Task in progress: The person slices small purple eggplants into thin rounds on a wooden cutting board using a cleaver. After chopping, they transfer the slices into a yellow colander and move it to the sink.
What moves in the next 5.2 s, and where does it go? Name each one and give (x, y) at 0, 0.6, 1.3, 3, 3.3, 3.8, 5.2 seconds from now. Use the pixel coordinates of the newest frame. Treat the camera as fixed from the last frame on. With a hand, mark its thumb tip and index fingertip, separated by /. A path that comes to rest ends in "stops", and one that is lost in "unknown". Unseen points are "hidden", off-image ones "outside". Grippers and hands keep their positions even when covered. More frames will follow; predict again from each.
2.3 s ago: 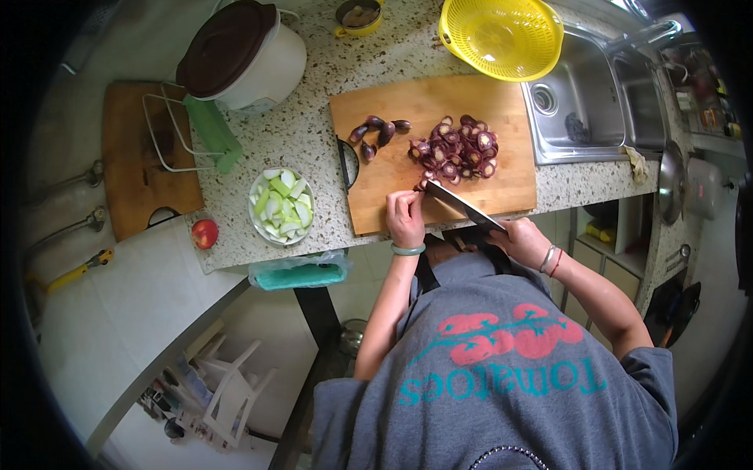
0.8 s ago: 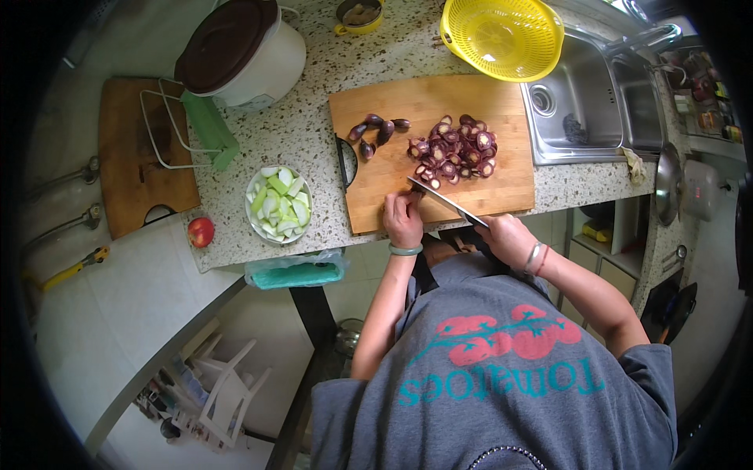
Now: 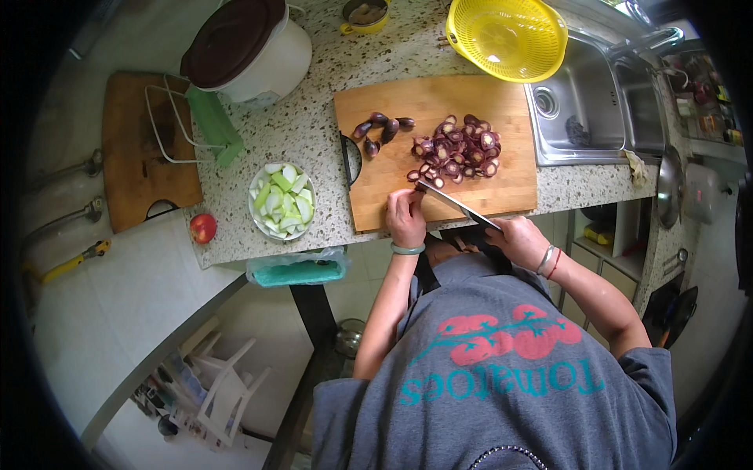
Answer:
steel cleaver with dark handle: (461, 207) (453, 194) (436, 202) (470, 214) (452, 211) (448, 191) (447, 207)
small purple eggplant: (406, 123) (406, 123) (406, 123) (406, 123) (405, 126) (404, 173) (409, 193)
left hand: (416, 197)/(414, 195) (418, 195)/(414, 196) (399, 197)/(387, 188) (421, 170)/(420, 162) (405, 135)/(404, 123) (405, 179)/(396, 168) (410, 195)/(406, 197)
right hand: (490, 232)/(493, 233) (478, 220)/(481, 220) (479, 216)/(473, 201) (501, 232)/(493, 204) (489, 229)/(482, 209) (477, 220)/(477, 221) (483, 227)/(479, 218)

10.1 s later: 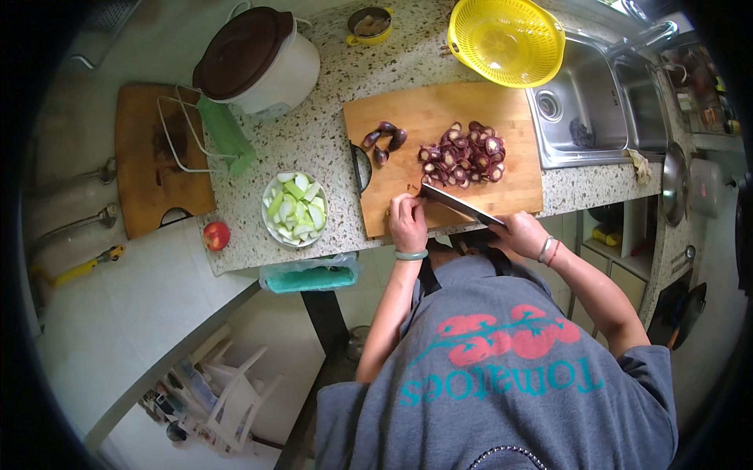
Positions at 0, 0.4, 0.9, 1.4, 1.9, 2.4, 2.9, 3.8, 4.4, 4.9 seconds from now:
steel cleaver with dark handle: (462, 207) (459, 202) (453, 204) (430, 218) (372, 255) (479, 198) (470, 214) (457, 203) (445, 204) (458, 207)
small purple eggplant: (418, 196) (414, 191) (408, 202) (384, 206) hidden hidden hidden hidden hidden hidden
small purple eggplant: (398, 140) (398, 140) (398, 140) (398, 140) (398, 140) (398, 140) (398, 137) (424, 193) stops
left hand: (421, 201)/(416, 200) (419, 194)/(410, 183) (413, 203)/(399, 195) (383, 211)/(376, 210) (318, 269)/(315, 269) (433, 186)/(431, 180) (405, 143)/(395, 131) (425, 197)/(422, 197) stops
right hand: (491, 227)/(494, 227) (489, 225)/(490, 223) (476, 228)/(495, 243) (457, 239)/(476, 249) (417, 258)/(408, 246) (514, 215)/(502, 185) (506, 233)/(502, 215) (488, 228)/(485, 218) (483, 227)/(476, 214) (490, 234)/(485, 225)

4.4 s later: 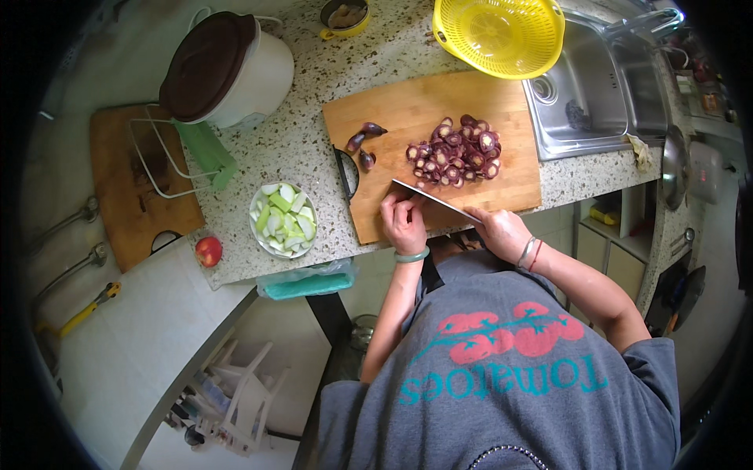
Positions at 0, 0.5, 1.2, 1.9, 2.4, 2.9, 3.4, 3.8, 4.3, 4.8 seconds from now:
steel cleaver with dark handle: (438, 203) (451, 207) (452, 211) (451, 212) (453, 210) (440, 208) (450, 210) stops
right hand: (479, 225)/(471, 212) (487, 235)/(481, 224) (487, 236)/(483, 224) (486, 237)/(482, 225) (487, 230)/(484, 220) (476, 231)/(470, 219) (486, 235)/(482, 225) (485, 238)/(480, 227) (485, 230)/(480, 219) (482, 235)/(476, 224)

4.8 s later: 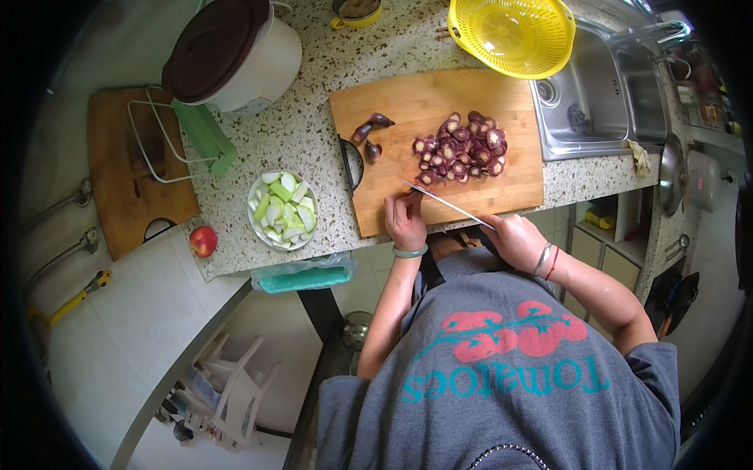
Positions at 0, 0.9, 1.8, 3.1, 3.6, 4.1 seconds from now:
steel cleaver with dark handle: (453, 207) (450, 204) (451, 203) (450, 201) (434, 195) (455, 193)
right hand: (485, 231)/(479, 219) (483, 229)/(479, 221) (484, 228)/(481, 221) (485, 227)/(485, 225) (467, 219)/(470, 219) (492, 217)/(488, 205)

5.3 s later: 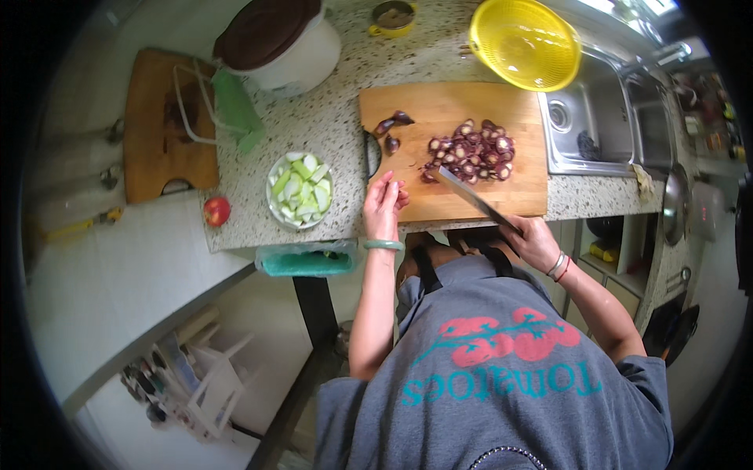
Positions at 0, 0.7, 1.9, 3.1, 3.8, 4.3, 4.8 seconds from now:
steel cleaver with dark handle: (478, 200) (367, 234) (456, 190) (428, 208) (456, 195) (455, 197) (441, 195)
small purple eggplant: (392, 143) (392, 143) (410, 182) (434, 180) (421, 184) stops
left hand: (394, 185)/(390, 173) (315, 248)/(318, 244) (417, 184)/(406, 167) (310, 257)/(302, 254) (421, 194)/(418, 186) (423, 188)/(418, 189) (423, 191)/(418, 193)
right hand: (500, 228)/(499, 226) (407, 246)/(406, 240) (481, 223)/(484, 226) (462, 231)/(456, 220) (485, 224)/(484, 222) (485, 227)/(482, 219) (474, 222)/(470, 213)

